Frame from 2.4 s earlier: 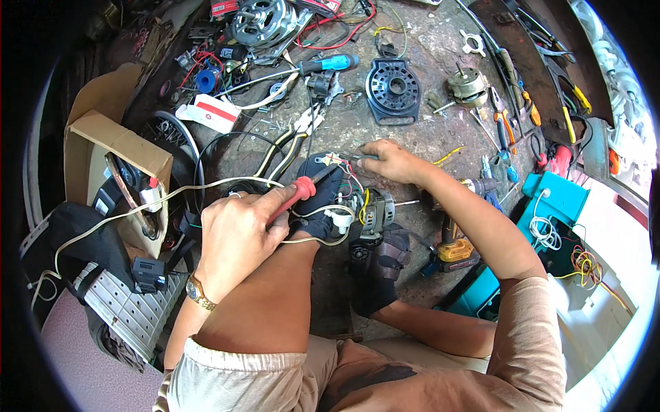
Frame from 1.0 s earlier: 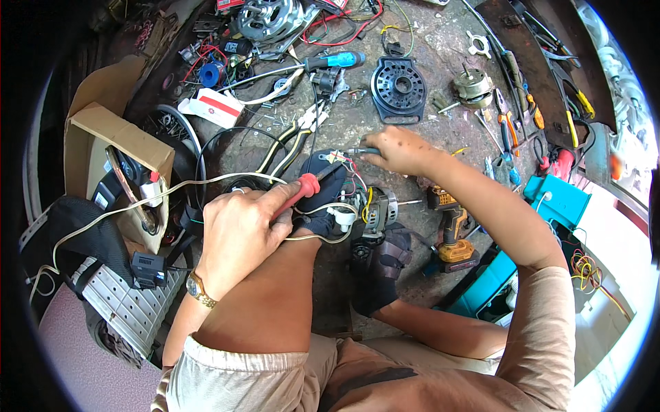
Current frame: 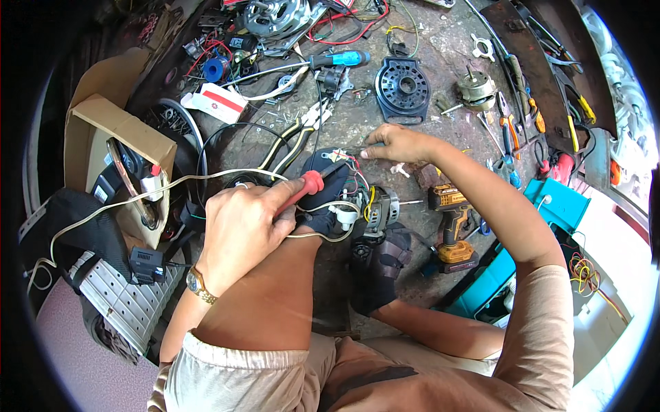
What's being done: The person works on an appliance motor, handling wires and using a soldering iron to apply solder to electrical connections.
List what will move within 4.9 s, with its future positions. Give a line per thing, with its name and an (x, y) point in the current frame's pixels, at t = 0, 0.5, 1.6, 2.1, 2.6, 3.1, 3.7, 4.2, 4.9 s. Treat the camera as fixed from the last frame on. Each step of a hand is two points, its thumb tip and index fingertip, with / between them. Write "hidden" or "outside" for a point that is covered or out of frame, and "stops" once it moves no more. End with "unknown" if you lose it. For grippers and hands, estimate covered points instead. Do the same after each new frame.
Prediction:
red-handled soldering iron: (309, 183) (310, 184) (385, 160) (404, 162) (410, 143) (413, 164) (400, 167) (385, 169) (375, 164)
small green-handled pliers: (371, 147) (367, 150) (443, 153) stops
left hand: (286, 213)/(298, 185) (286, 211)/(298, 184) (367, 235)/(368, 190) (350, 156)/(334, 151) (356, 161)/(332, 149) (350, 170)/(330, 134) (344, 165)/(332, 140) stops
right hand: (361, 160)/(369, 160) (368, 164)/(373, 150) (387, 172)/(385, 168) (421, 173)/(419, 161) (425, 154)/(424, 145) (428, 176)/(426, 160) (417, 183)/(414, 167) (402, 187)/(397, 174) (391, 176)/(392, 171)

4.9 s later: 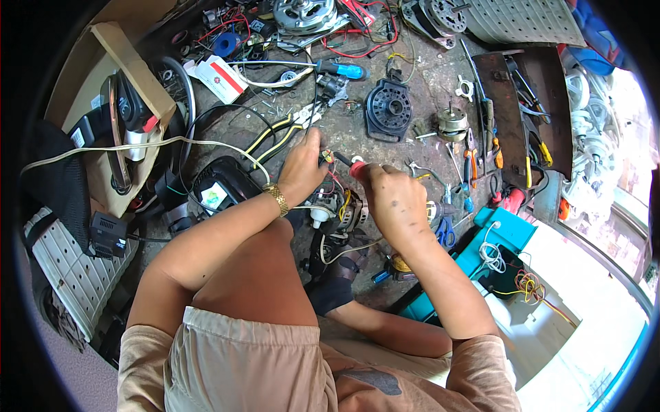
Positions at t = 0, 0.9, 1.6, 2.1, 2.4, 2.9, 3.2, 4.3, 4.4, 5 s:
red-handled soldering iron: (359, 170) (374, 180) (370, 178) (385, 173) (379, 175) (376, 175) (376, 173) (373, 174) (368, 173) (362, 179)
right hand: (371, 183)/(372, 178) (384, 194)/(388, 183) (376, 193)/(381, 185) (396, 184)/(400, 173) (390, 187)/(390, 176) (391, 189)/(392, 177) (389, 187)/(390, 174) (386, 189)/(385, 175) (381, 190)/(381, 179) (371, 197)/(383, 179)

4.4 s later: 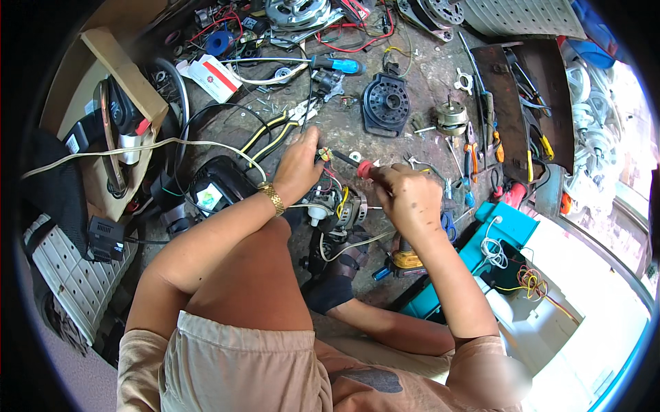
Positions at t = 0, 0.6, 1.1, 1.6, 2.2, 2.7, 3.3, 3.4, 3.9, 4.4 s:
red-handled soldering iron: (366, 169) (360, 176) (374, 195) (360, 189) (365, 189) (364, 191) (365, 191) (364, 191) (369, 170) (336, 129)
small green-handled pliers: (420, 165) (420, 165) (420, 165) (414, 168) (361, 138) (355, 142) (355, 152) (354, 156) (365, 153) (361, 168)
left hand: (320, 163)/(318, 140) (319, 163)/(315, 137) (355, 203)/(367, 191) (358, 206)/(362, 199) (367, 203)/(367, 198) (366, 202)/(366, 197) (365, 202)/(366, 196) (363, 203)/(364, 197) (360, 174)/(361, 159) (334, 123)/(325, 112)
right hand: (380, 187)/(379, 176) (370, 193)/(382, 175) (372, 195)/(386, 172) (407, 188)/(422, 155) (356, 145)/(367, 143) (350, 149)/(361, 145) (348, 153)/(361, 157) (346, 156)/(358, 165) (353, 160)/(360, 157) (345, 156)/(351, 164)

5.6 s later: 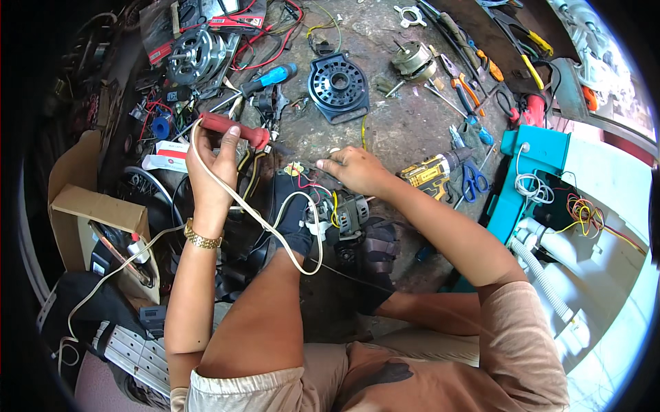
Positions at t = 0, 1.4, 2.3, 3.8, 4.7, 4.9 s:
red-handled soldering iron: (253, 136) (259, 149) (261, 152) stops
small green-handled pliers: (328, 168) (333, 160) (328, 164) (323, 161) (318, 161) (318, 159)
left hand: (233, 127)/(224, 119) (242, 146)/(230, 134) (244, 151)/(232, 136) (246, 151)/(233, 138) (248, 150)/(240, 138) (251, 150)/(243, 140)
right hand: (318, 165)/(331, 170) (320, 159)/(335, 163) (318, 165)/(335, 168) (310, 171)/(320, 161) (308, 168)/(328, 164) (313, 169)/(331, 160)

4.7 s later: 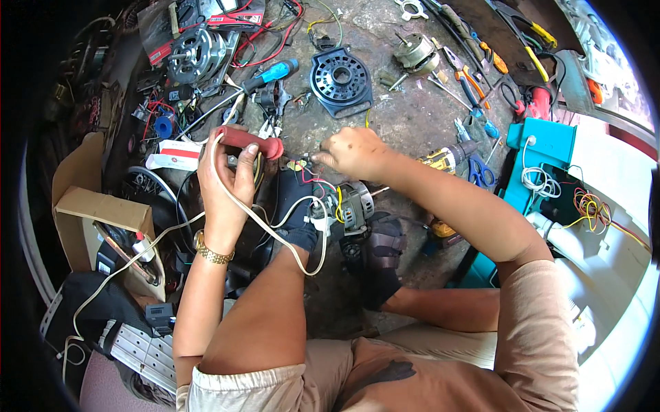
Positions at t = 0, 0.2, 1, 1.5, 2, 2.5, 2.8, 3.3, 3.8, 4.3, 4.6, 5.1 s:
red-handled soldering iron: (266, 147) (267, 148) (267, 148) (266, 149) (267, 148) (271, 148) (270, 148) (267, 148) (219, 155) (297, 143) (362, 159) (399, 134)
small green-handled pliers: (322, 156) (321, 154) (322, 157) (321, 158) (321, 158) (337, 159) (325, 156) (324, 156) (323, 157) (331, 168) (386, 168) (423, 141)
right hand: (312, 164)/(332, 159) (317, 164)/(335, 155) (315, 159)/(327, 158) (314, 157)/(328, 158) (314, 158)/(327, 157) (306, 149)/(331, 159) (309, 154)/(323, 145) (321, 164)/(331, 147) (315, 157)/(328, 157) (318, 172)/(332, 159) (364, 137)/(352, 147) (403, 148)/(411, 138)

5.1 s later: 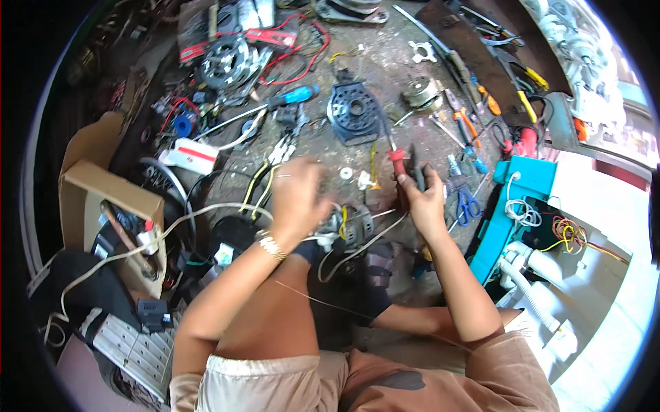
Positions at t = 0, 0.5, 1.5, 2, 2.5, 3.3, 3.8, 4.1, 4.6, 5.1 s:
red-handled soldering iron: (398, 165) (414, 176) (410, 182) stops
small green-handled pliers: (418, 172) (425, 180) (386, 171) (362, 188) (346, 196) (345, 197) (346, 196) (340, 192) stops
small wired switch with metal tab: (299, 187) (293, 189) (318, 187) (317, 176) (314, 190) stops
left hand: (330, 192)/(323, 170) (295, 195)/(290, 188) (327, 181)/(306, 169) (318, 188)/(307, 165) (323, 204)/(310, 179) (324, 203)/(311, 179) (324, 200)/(309, 178) (324, 198)/(307, 177) stops
right hand: (400, 177)/(407, 169) (418, 186)/(430, 179) (373, 178)/(381, 163) (351, 197)/(352, 173) (343, 204)/(337, 184) (341, 205)/(340, 187) (339, 204)/(340, 188) (337, 200)/(337, 192) (340, 203)/(339, 185) (337, 201)/(335, 184)

